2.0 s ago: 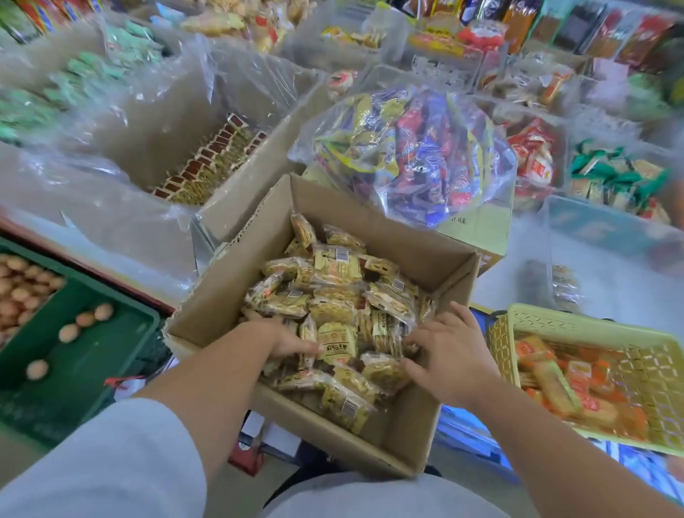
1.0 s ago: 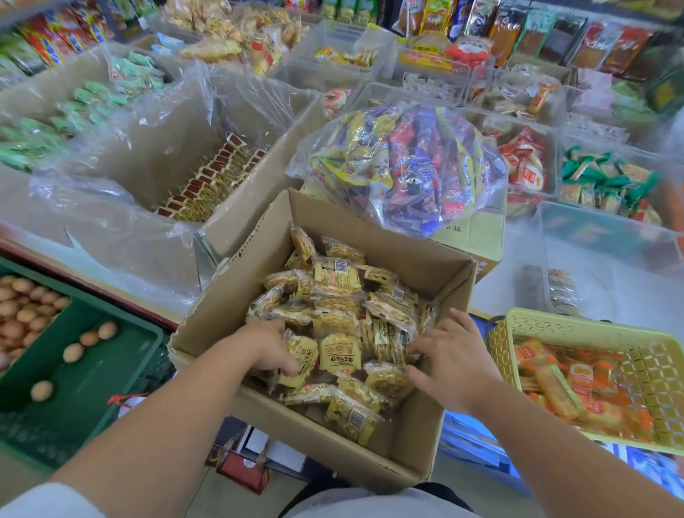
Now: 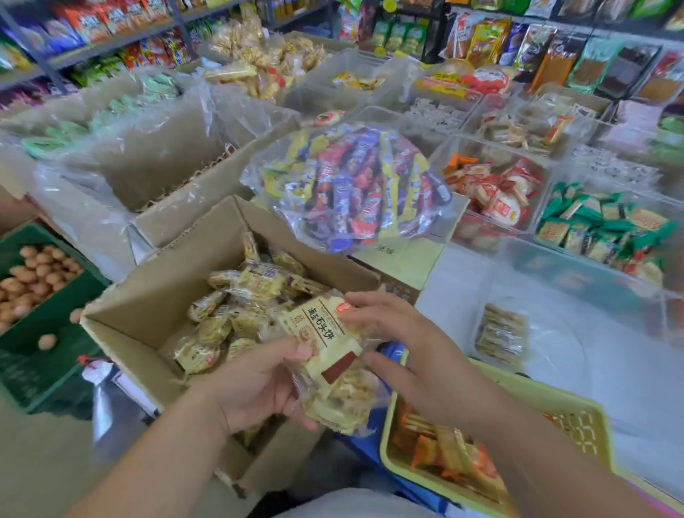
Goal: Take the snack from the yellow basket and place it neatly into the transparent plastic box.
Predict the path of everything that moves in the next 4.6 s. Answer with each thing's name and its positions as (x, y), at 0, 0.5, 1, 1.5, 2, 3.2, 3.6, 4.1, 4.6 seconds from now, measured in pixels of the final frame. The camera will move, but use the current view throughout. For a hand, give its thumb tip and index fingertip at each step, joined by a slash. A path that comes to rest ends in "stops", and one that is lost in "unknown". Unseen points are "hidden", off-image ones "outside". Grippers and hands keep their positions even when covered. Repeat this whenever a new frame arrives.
yellow wrapped cracker packet: (323, 337) (476, 317) (582, 302) (506, 299) (501, 303) hidden hidden hidden (523, 298)
yellow wrapped cracker packet: (342, 401) (450, 354) (472, 319) (450, 314) (468, 309) (450, 317) (442, 335) (453, 292) (523, 321)
yellow wrapped cracker packet: hidden (490, 373) (496, 332) (477, 323) (488, 324) (444, 317) (415, 328) (432, 321) (519, 337)
left hand: (323, 356)/(344, 341) (418, 302)/(443, 318) (454, 314)/(451, 313) (441, 315)/(430, 308) (456, 323)/(443, 297) (409, 333)/(418, 300) (387, 350)/(392, 310) (400, 325)/(407, 300) (492, 339)/(508, 287)
right hand: (364, 352)/(338, 315) (475, 331)/(473, 311) (594, 298)/(587, 297) (509, 292)/(501, 298) (499, 303)/(495, 293) (449, 314)/(457, 305) (442, 333)/(436, 311) (456, 296)/(462, 279) (534, 344)/(561, 324)

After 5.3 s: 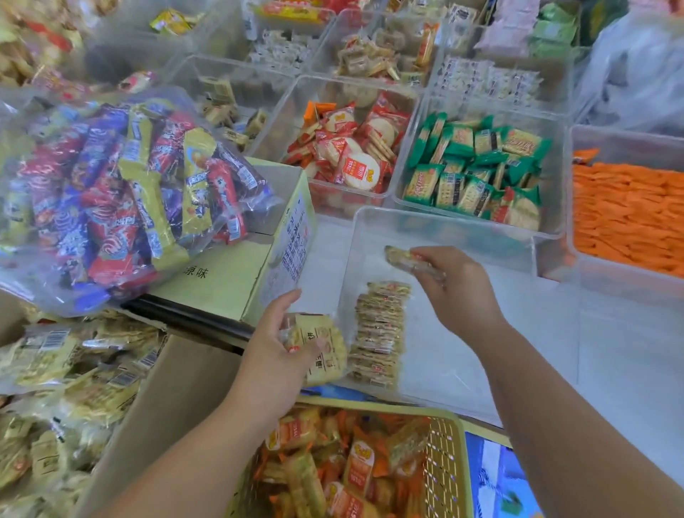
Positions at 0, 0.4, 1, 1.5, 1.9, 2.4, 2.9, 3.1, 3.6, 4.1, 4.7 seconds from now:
yellow wrapped cracker packet: (411, 262) (377, 274) (375, 274) (375, 274) (375, 274) (375, 274) hidden hidden hidden hidden hidden
yellow wrapped cracker packet: (316, 347) (311, 349) (321, 323) (354, 310) (397, 250) (376, 262) (377, 259) (390, 262) (390, 262) hidden hidden
yellow wrapped cracker packet: (45, 352) (45, 352) (45, 352) (45, 352) (45, 352) (45, 352) (45, 352) (45, 352) (45, 352) (66, 342) (75, 399)
left hand: (327, 333)/(306, 283) (313, 345)/(293, 289) (314, 323)/(268, 277) (343, 295)/(346, 283) (359, 337)/(317, 287) (308, 352)/(322, 277) (325, 332)/(316, 274) (256, 364)/(254, 320) outside (61, 351)/(54, 326) (58, 428)/(73, 378)
right hand: (417, 270)/(414, 253) (379, 278)/(378, 267) (379, 278)/(383, 253) (333, 361)/(355, 294) (408, 262)/(401, 238) (383, 259)/(377, 252) (380, 267)/(379, 242) (313, 297)/(320, 265) outside/(59, 469) (22, 490)/(92, 453) (39, 483)/(88, 466)

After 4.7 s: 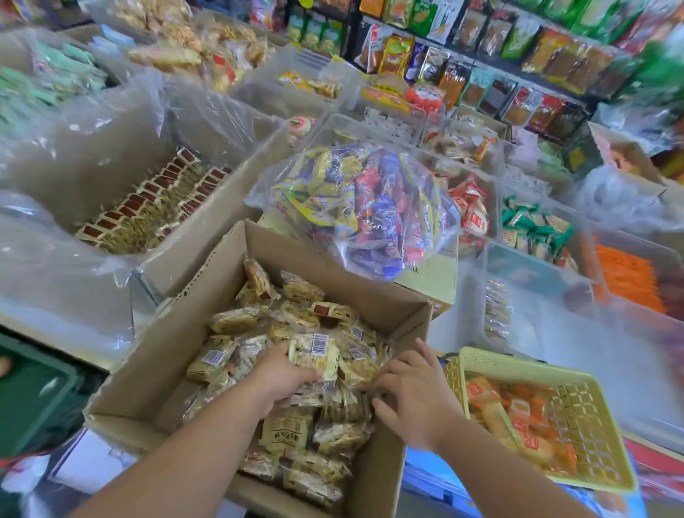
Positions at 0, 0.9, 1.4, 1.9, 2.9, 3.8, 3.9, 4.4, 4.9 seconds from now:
yellow wrapped cracker packet: (314, 356) (263, 350) (140, 397) (179, 396) (558, 336) (514, 296) (512, 296) (501, 300) (525, 279)
yellow wrapped cracker packet: (285, 429) (285, 429) (256, 409) (282, 385) (588, 332) (484, 275) (481, 276) (477, 281) (494, 280)
yellow wrapped cracker packet: hidden (309, 349) (269, 384) (220, 427) hidden hidden hidden (525, 317) (551, 286)
left hand: (323, 373)/(292, 342) (278, 382)/(276, 349) (156, 424)/(173, 400) (208, 417)/(200, 391) (580, 357)/(550, 340) (532, 307)/(508, 296) (531, 307)/(504, 297) (511, 313)/(504, 299) (540, 289)/(518, 290)
right hand: (372, 396)/(377, 396) (341, 369)/(320, 349) (256, 408)/(258, 392) (303, 376)/(298, 378) (600, 331)/(572, 327) (492, 276)/(482, 270) (489, 277)/(480, 271) (489, 275)/(477, 276) (527, 278)/(514, 270)

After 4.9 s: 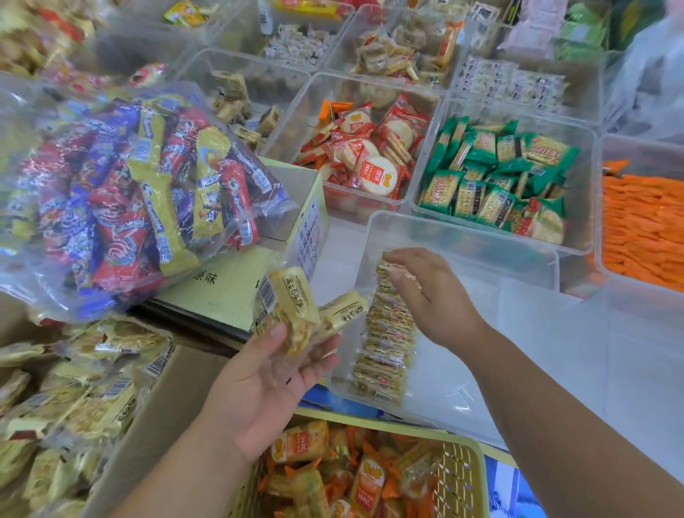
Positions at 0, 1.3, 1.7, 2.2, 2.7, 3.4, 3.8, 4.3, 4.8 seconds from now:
yellow wrapped cracker packet: (286, 304) (386, 302) (415, 301) (408, 306) (377, 274) (379, 305) (369, 309) (355, 310) (372, 355)
yellow wrapped cracker packet: (340, 314) (445, 250) (425, 235) (407, 246) (407, 246) (396, 248) (405, 252) stops
left hand: (296, 328)/(314, 313) (377, 331)/(380, 302) (420, 307)/(403, 295) (409, 316)/(386, 295) (387, 279)/(369, 278) (384, 309)/(380, 291) (380, 312)/(375, 303) (360, 307)/(356, 307) (342, 362)/(355, 344)
right hand: (396, 271)/(388, 256) (449, 263)/(450, 246) (432, 247)/(431, 228) (430, 258)/(418, 250) (416, 240)/(429, 270) (400, 239)/(417, 272) (444, 268)/(414, 269) (437, 276)/(425, 294) (460, 313)/(427, 309)

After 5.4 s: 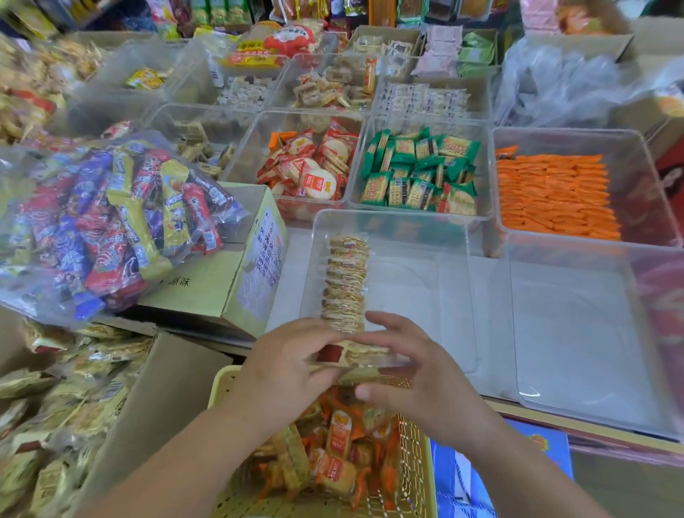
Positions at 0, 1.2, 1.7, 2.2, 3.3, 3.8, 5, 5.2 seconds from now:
yellow wrapped cracker packet: (351, 352) (373, 355) (382, 356) stops
yellow wrapped cracker packet: hidden hidden hidden (104, 409) (104, 409) (120, 407) (61, 459) (159, 462)
yellow wrapped cracker packet: hidden hidden hidden hidden outside (14, 441) outside (79, 483)
left hand: (339, 370)/(347, 341) (338, 356)/(295, 305) (284, 364)/(276, 315) (30, 470)/(18, 436) outside/(4, 430) (10, 442)/(24, 419) outside (109, 482)/(116, 454)
right hand: (354, 388)/(353, 335) (369, 348)/(365, 348) (384, 325)/(383, 322) (32, 490)/(61, 459) (32, 502)/(63, 418) (67, 482)/(65, 438) outside/(59, 412) (114, 474)/(136, 446)

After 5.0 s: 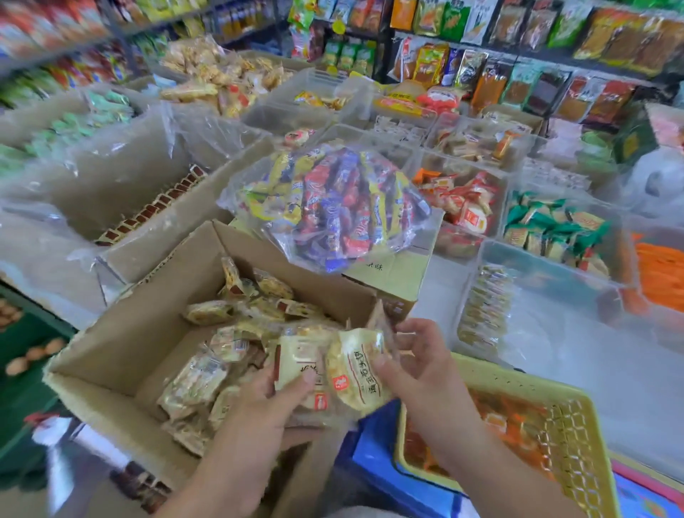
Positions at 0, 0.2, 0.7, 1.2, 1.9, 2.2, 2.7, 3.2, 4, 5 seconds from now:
yellow wrapped cracker packet: (361, 370) (442, 393) (561, 356) (518, 370) stops
yellow wrapped cracker packet: (302, 374) (394, 389) (542, 374) (525, 342) (507, 356) (549, 371) (594, 342) (520, 354) (525, 359) (525, 359)
yellow wrapped cracker packet: hidden hidden (542, 414) (532, 380) (520, 394) (532, 409) (567, 401) (527, 373) (528, 362) (526, 344)
left hand: (317, 374)/(318, 353) (405, 396)/(401, 379) (529, 379)/(533, 362) (528, 350)/(503, 336) (494, 359)/(490, 352) (511, 370)/(516, 365) (557, 361)/(547, 387) (513, 356)/(508, 368) (513, 346)/(516, 359) (504, 344)/(451, 306)
right hand: (372, 356)/(392, 331) (455, 385)/(457, 371) (587, 378)/(597, 382) (547, 372)/(533, 357) (539, 357)/(526, 349) (575, 414)/(561, 353) (599, 355)/(588, 334) (527, 350)/(518, 351) (540, 348)/(529, 330) (538, 341)/(529, 337)

